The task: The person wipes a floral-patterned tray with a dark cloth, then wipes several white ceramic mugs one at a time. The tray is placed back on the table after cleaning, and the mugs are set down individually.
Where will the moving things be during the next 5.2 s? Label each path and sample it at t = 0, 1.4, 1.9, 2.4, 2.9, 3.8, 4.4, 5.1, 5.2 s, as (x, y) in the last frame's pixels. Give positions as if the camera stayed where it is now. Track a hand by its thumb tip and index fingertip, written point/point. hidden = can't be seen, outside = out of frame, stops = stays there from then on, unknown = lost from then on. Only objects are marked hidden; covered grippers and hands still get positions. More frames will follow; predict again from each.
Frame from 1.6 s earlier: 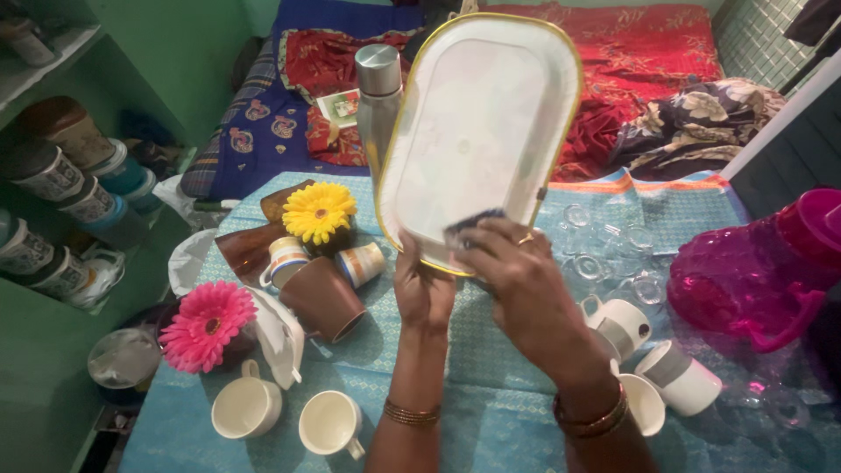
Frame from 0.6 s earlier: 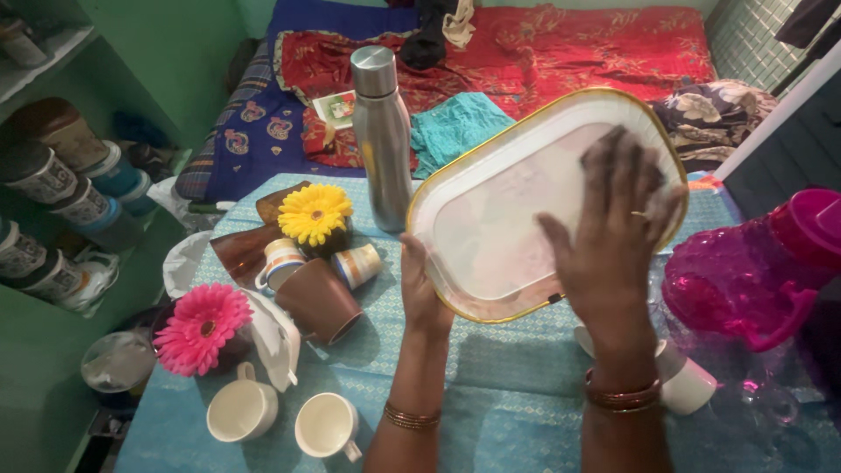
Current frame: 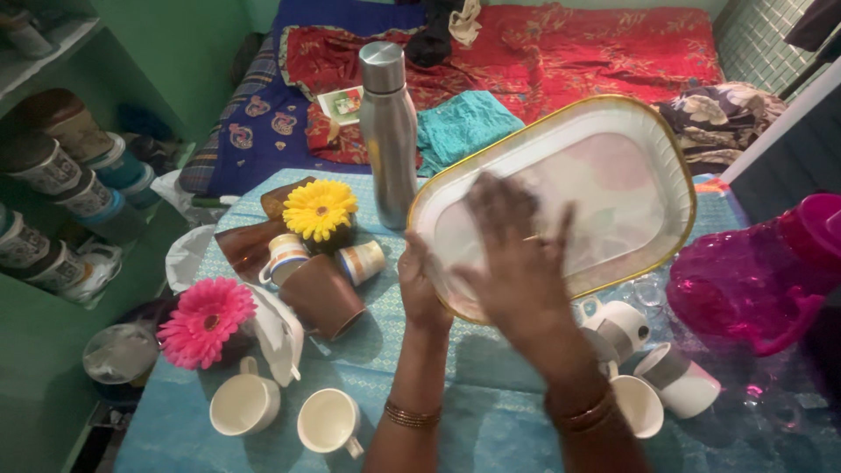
floral tray with gold rim: (552, 208) (551, 219) (607, 242) (614, 303) (558, 217) (575, 234) (563, 232) (531, 199) (530, 202)
dark patterned cloth: (502, 200) (686, 181) (802, 276) (827, 269) (631, 196) (633, 185) (574, 201) (440, 251) (494, 232)
left hand: (405, 232)/(443, 211) (417, 235)/(447, 215) (411, 253)/(445, 215) (436, 240)/(475, 227) (444, 243)/(462, 224) (452, 246)/(478, 226) (439, 245)/(468, 222) (415, 246)/(444, 231) (419, 248)/(437, 221)
right hand: (454, 266)/(476, 189) (654, 192)/(708, 159) (840, 260)/(816, 248) outside/(809, 241) (643, 215)/(647, 189) (630, 208)/(638, 187) (572, 223)/(569, 204) (471, 280)/(454, 254) (508, 253)/(502, 232)

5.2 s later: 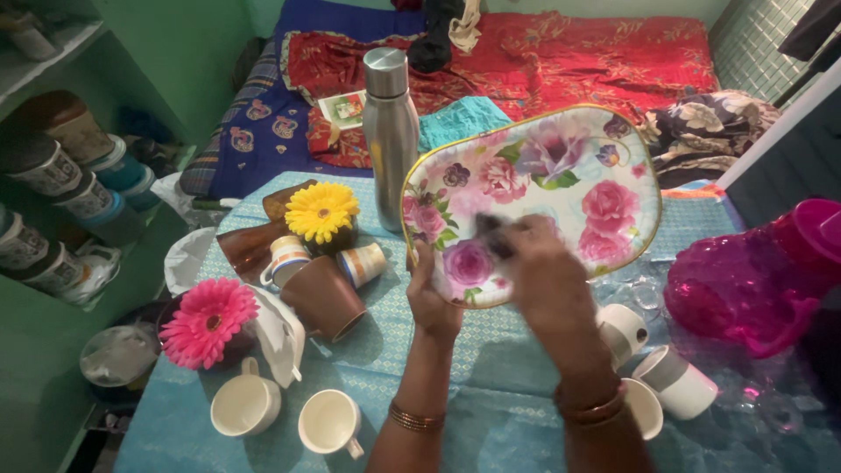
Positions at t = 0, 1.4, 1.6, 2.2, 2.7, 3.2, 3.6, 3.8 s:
floral tray with gold rim: (530, 205) (556, 221) (554, 220) (522, 203) (522, 204) (526, 204) (581, 248) (584, 237)
dark patterned cloth: (494, 234) (462, 216) (464, 217) (448, 256) (599, 240) (492, 275) (652, 194) (579, 175)
left hand: (421, 249)/(438, 224) (433, 251)/(460, 223) (426, 245)/(458, 222) (408, 244)/(444, 228) (406, 242)/(431, 214) (414, 245)/(431, 217) (448, 252)/(471, 229) (451, 250)/(478, 230)
right hand: (508, 255)/(503, 234) (471, 274)/(453, 215) (489, 270)/(467, 212) (471, 279)/(447, 248) (620, 248)/(601, 240) (515, 281)/(486, 271) (638, 207)/(647, 185) (577, 211)/(578, 168)

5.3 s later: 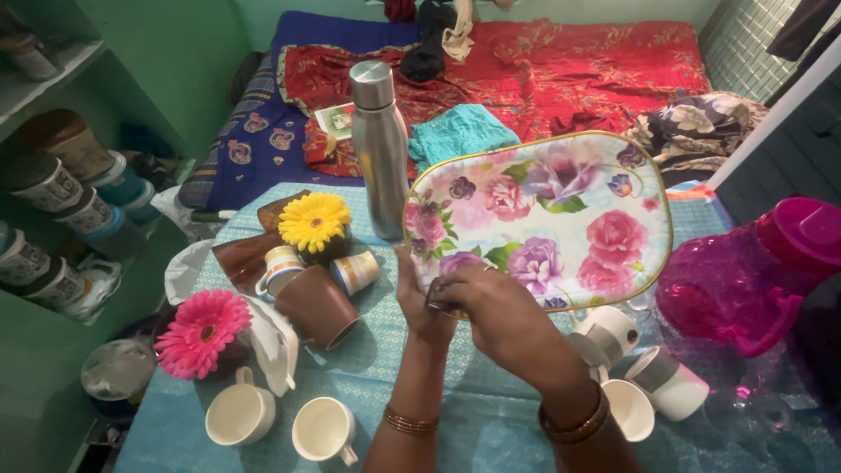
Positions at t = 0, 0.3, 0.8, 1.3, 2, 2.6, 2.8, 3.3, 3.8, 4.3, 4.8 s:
floral tray with gold rim: (537, 226) (556, 243) (533, 227) (515, 214) (554, 234) (573, 249) (584, 252) (492, 316) (458, 387) (446, 381) (446, 381)
dark patterned cloth: (444, 296) (463, 238) (590, 210) (563, 237) (675, 234) (689, 243) (700, 246) (577, 318) (548, 391) (525, 390) (518, 380)
white mug with grey band: (323, 431) (323, 431) (323, 431) (323, 431) (323, 431) (323, 431) (323, 431) (323, 431) (323, 431) (315, 433) (362, 373)
left hand: (397, 252)/(433, 227) (421, 254)/(449, 232) (402, 251)/(427, 223) (380, 250)/(412, 218) (399, 241)/(431, 217) (415, 246)/(433, 215) (439, 248)/(435, 216) (412, 314)/(404, 270) (344, 450)/(321, 410) (358, 461)/(322, 437) (364, 414)/(338, 354)
right hand: (463, 310)/(436, 301) (486, 256)/(464, 232) (584, 223)/(594, 200) (567, 248)/(567, 222) (657, 240)/(673, 230) (679, 245)/(696, 232) (691, 252)/(700, 240) (580, 326)/(576, 309) (540, 403)/(542, 383) (522, 403)/(524, 389) (517, 391)/(525, 356)

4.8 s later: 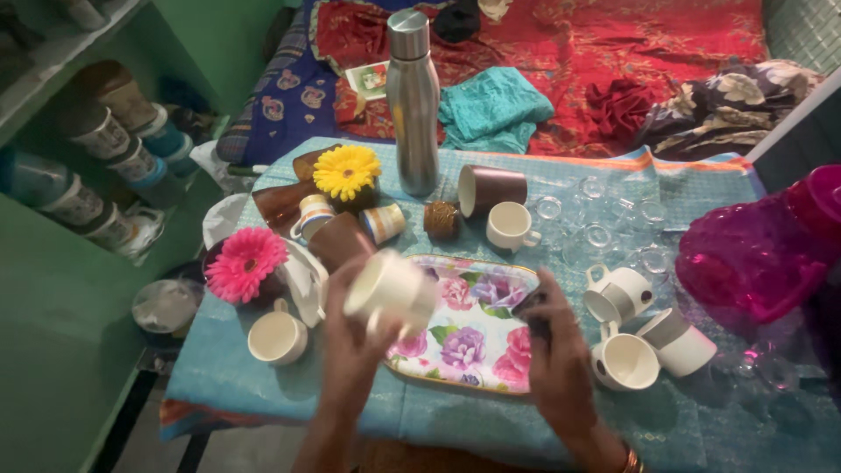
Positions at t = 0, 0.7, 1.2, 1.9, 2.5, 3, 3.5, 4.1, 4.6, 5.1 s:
dark patterned cloth: (535, 313) (504, 228) (495, 233) (514, 235) (530, 237) hidden hidden hidden (478, 249) (484, 256)
white mug with grey band: (390, 294) (501, 220) (500, 224) (511, 221) (506, 241) (508, 233) (490, 246) stops
left hand: (392, 326)/(369, 277) (477, 198)/(512, 198) (479, 199)/(500, 196) (490, 206)/(502, 209) (476, 205)/(508, 210) (486, 210)/(515, 221) (468, 218)/(504, 211) stops
right hand: (533, 323)/(543, 291) (497, 248)/(508, 211) (474, 268)/(493, 225) (466, 275)/(501, 220) (486, 264)/(543, 206) (486, 281)/(488, 231) (477, 273)/(518, 212) (503, 256)/(528, 211) (470, 291)/(471, 247) (488, 270)/(494, 252)

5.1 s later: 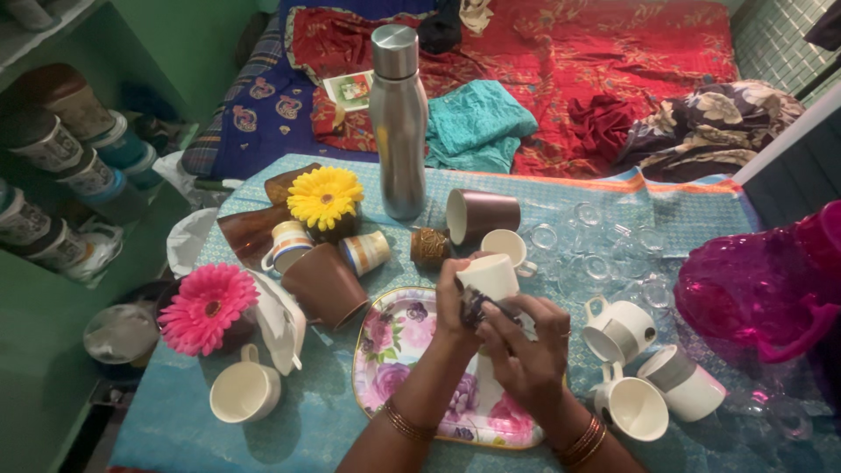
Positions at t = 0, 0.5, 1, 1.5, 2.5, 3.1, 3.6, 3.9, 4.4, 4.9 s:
dark patterned cloth: (481, 309) (514, 309) (480, 303) (472, 296) (525, 271) (500, 297) (491, 296) (493, 293) (500, 296) (505, 296)
white mug with grey band: (489, 285) (494, 297) (463, 279) (455, 271) (490, 293) (490, 281) (511, 285) (499, 279) (503, 281) (507, 277)
left hand: (464, 261)/(495, 255) (477, 266)/(510, 261) (452, 260)/(481, 253) (457, 257)/(474, 258) (470, 260)/(507, 256) (469, 257)/(498, 259) (483, 262)/(523, 267) (474, 257)/(517, 264) (474, 254)/(517, 258) (482, 248)/(524, 254)
right hand: (486, 325)/(492, 306) (526, 305)/(531, 296) (448, 347)/(487, 294) (490, 326)/(473, 288) (528, 296)/(528, 281) (483, 326)/(484, 301) (481, 325)/(479, 296) (483, 323)/(480, 294) (484, 323)/(482, 296) (490, 323)/(486, 298)

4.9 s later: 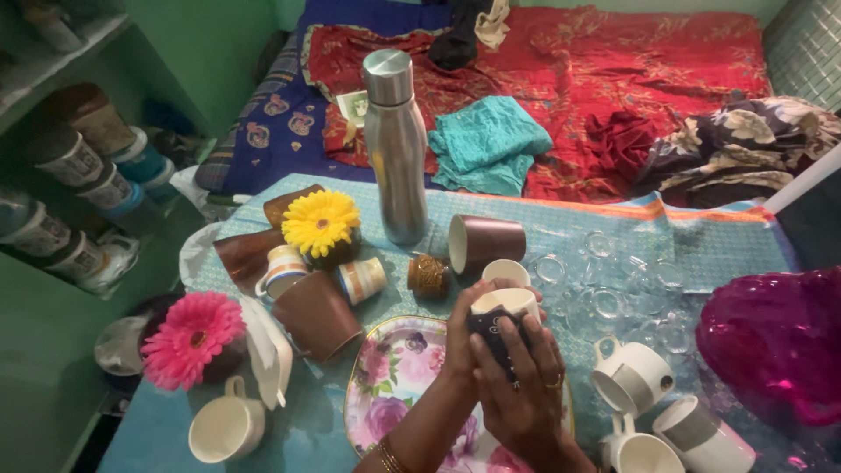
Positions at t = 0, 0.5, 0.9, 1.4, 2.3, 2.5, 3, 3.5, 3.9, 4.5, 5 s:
dark patterned cloth: (499, 338) (498, 330) (527, 326) (482, 341) (508, 323) (503, 327) (498, 330) (483, 346) (508, 330) (485, 343) (482, 345)
white mug with grey band: (505, 314) (497, 315) (504, 332) (494, 318) (485, 324) (484, 325) (479, 325) (466, 317) (483, 328) (482, 330) (473, 318)
left hand: (478, 282)/(523, 291) (470, 285)/(507, 291) (467, 285)/(517, 291) (453, 281)/(500, 282) (448, 281)/(490, 279) (447, 281)/(488, 280) (444, 280)/(489, 284) (427, 276)/(472, 274) (457, 291)/(484, 285) (467, 292)/(493, 288) (444, 282)/(484, 281)
right hand: (482, 366)/(478, 339) (487, 359)/(488, 330) (487, 362)/(529, 318) (474, 373)/(471, 348) (481, 368)/(516, 310) (474, 385)/(514, 312) (468, 389)/(508, 319) (458, 407)/(491, 330) (470, 379)/(523, 312) (464, 381)/(497, 321) (479, 377)/(495, 329)

